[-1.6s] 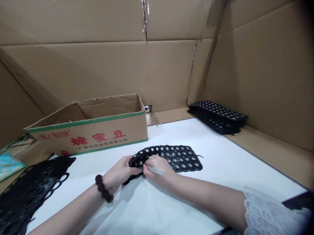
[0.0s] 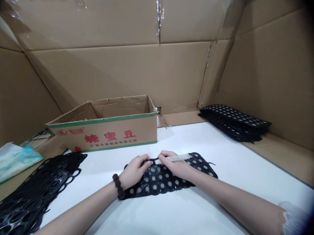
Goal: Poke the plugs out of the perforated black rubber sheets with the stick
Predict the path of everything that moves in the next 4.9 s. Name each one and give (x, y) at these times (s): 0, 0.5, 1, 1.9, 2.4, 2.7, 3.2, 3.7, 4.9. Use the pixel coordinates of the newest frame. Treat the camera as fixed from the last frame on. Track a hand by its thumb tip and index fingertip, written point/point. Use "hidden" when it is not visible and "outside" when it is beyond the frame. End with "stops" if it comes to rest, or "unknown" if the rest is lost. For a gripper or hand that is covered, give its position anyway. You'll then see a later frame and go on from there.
perforated black rubber sheet: (167, 176) (164, 175) (164, 173) (164, 167) (161, 170) (160, 170) (161, 163) (164, 168) (161, 164)
white poking stick: (173, 159) (166, 172) (174, 154) (169, 168) (171, 164) (172, 169) (166, 176) (173, 158) (159, 151)
left hand: (151, 161)/(150, 167) (152, 162)/(150, 168) (155, 166)/(152, 166) (152, 164)/(148, 169) (151, 169)/(149, 167) (149, 172)/(147, 174) (148, 165)/(148, 168) (151, 167)/(150, 168) (146, 169)/(145, 170)
right hand: (160, 155)/(164, 164) (155, 159)/(156, 160) (161, 153)/(168, 165) (156, 158)/(158, 164) (158, 163)/(164, 173) (157, 165)/(163, 173) (153, 163)/(155, 163) (159, 158)/(164, 168) (155, 155)/(157, 152)

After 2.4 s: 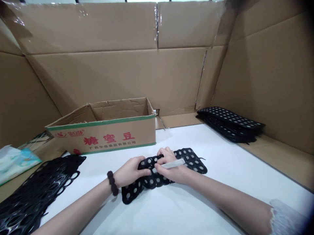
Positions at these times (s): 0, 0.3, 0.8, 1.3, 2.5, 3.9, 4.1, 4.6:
perforated black rubber sheet: (159, 171) (159, 171) (160, 164) (163, 169) (160, 165) stops
white poking stick: (169, 165) (170, 170) (165, 177) (171, 159) (158, 153) (161, 152) (160, 155) (160, 156)
left hand: (150, 170)/(148, 168) (148, 174)/(146, 175) (147, 166)/(147, 170) (150, 168)/(149, 169) (145, 171)/(144, 172) (143, 174)/(142, 173) (145, 176)/(141, 177) (146, 175)/(142, 178)
right hand: (156, 164)/(163, 174) (156, 166)/(161, 174) (152, 164)/(154, 165) (158, 159)/(163, 169) (154, 156)/(156, 154) (157, 155)/(159, 154) (156, 160)/(158, 158) (156, 161)/(157, 158)

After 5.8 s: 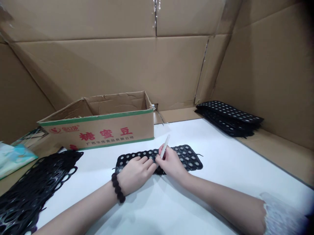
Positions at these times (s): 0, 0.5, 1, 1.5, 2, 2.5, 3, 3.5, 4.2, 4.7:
white poking stick: (164, 148) (163, 149) (164, 148) (162, 148) (162, 146) (163, 146) (162, 144) (161, 144) (157, 145) (159, 147)
left hand: (151, 169)/(150, 172) (149, 168)/(149, 172) (148, 168)/(149, 165) (147, 165)/(148, 169) (150, 165)/(150, 166) (146, 166)/(152, 160) (140, 168)/(148, 157) (141, 161)/(146, 162) (140, 159)/(144, 158) (146, 155)/(147, 154)
right hand: (159, 157)/(160, 155) (160, 157)/(160, 155) (159, 153)/(161, 151) (158, 152)/(160, 152) (158, 153)/(159, 151) (158, 150)/(159, 148) (156, 145)/(159, 145) (156, 146)/(158, 145) (155, 150)/(154, 148) (152, 151)/(155, 152)

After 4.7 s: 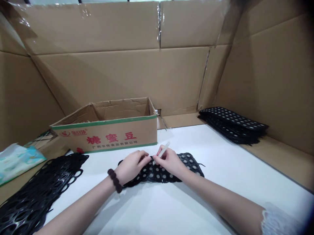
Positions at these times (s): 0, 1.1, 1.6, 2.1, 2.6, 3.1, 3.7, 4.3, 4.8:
perforated black rubber sheet: (158, 170) (156, 172) (155, 173) (156, 169) (155, 169) (156, 172) (154, 170) (153, 170) (153, 166)
white poking stick: (162, 152) (167, 153) (165, 162) (174, 149) (169, 157) (164, 165) (173, 153) (168, 159) (170, 155)
right hand: (155, 156)/(158, 157) (161, 154)/(162, 159) (156, 160)/(159, 164) (164, 151)/(169, 158) unknown

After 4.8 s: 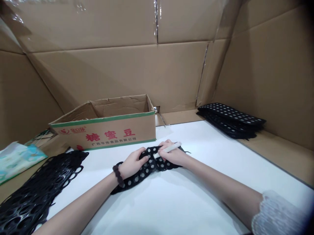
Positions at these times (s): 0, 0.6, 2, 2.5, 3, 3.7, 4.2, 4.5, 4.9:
perforated black rubber sheet: (151, 161) (148, 166) (148, 162) (148, 159) stops
white poking stick: (168, 150) (166, 155) (163, 154) (163, 153) (159, 149) (154, 151) (156, 151) (158, 151) (160, 150)
left hand: (148, 156)/(149, 156) (148, 164)/(146, 163) (149, 160)/(150, 162) (147, 171)/(144, 161) (147, 164)/(142, 166) (146, 163)/(143, 168) (144, 162)/(147, 161) (145, 165)/(147, 163) (145, 165)/(145, 163)
right hand: (158, 152)/(163, 161) (157, 158)/(163, 166) (154, 153)/(158, 159) (155, 153)/(155, 154) (155, 152)/(156, 153) (153, 154)/(155, 150) (153, 152)/(156, 150) (154, 152)/(156, 153) (157, 149)/(159, 150)

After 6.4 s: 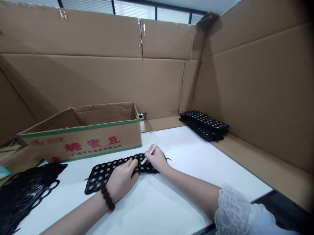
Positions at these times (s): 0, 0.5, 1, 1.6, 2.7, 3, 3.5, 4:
left hand: (133, 171)/(137, 170) (133, 170)/(135, 167) (132, 169)/(134, 168) (134, 167)/(134, 163) (135, 161)/(137, 157) (133, 160)/(135, 158) (133, 158)/(134, 161) (133, 159)/(133, 161)
right hand: (147, 153)/(149, 154) (145, 151)/(147, 153) (145, 152)/(146, 155) (143, 156)/(143, 155) (143, 154)/(145, 155) (143, 157)/(145, 159) (144, 153)/(149, 157) (141, 158)/(144, 163)

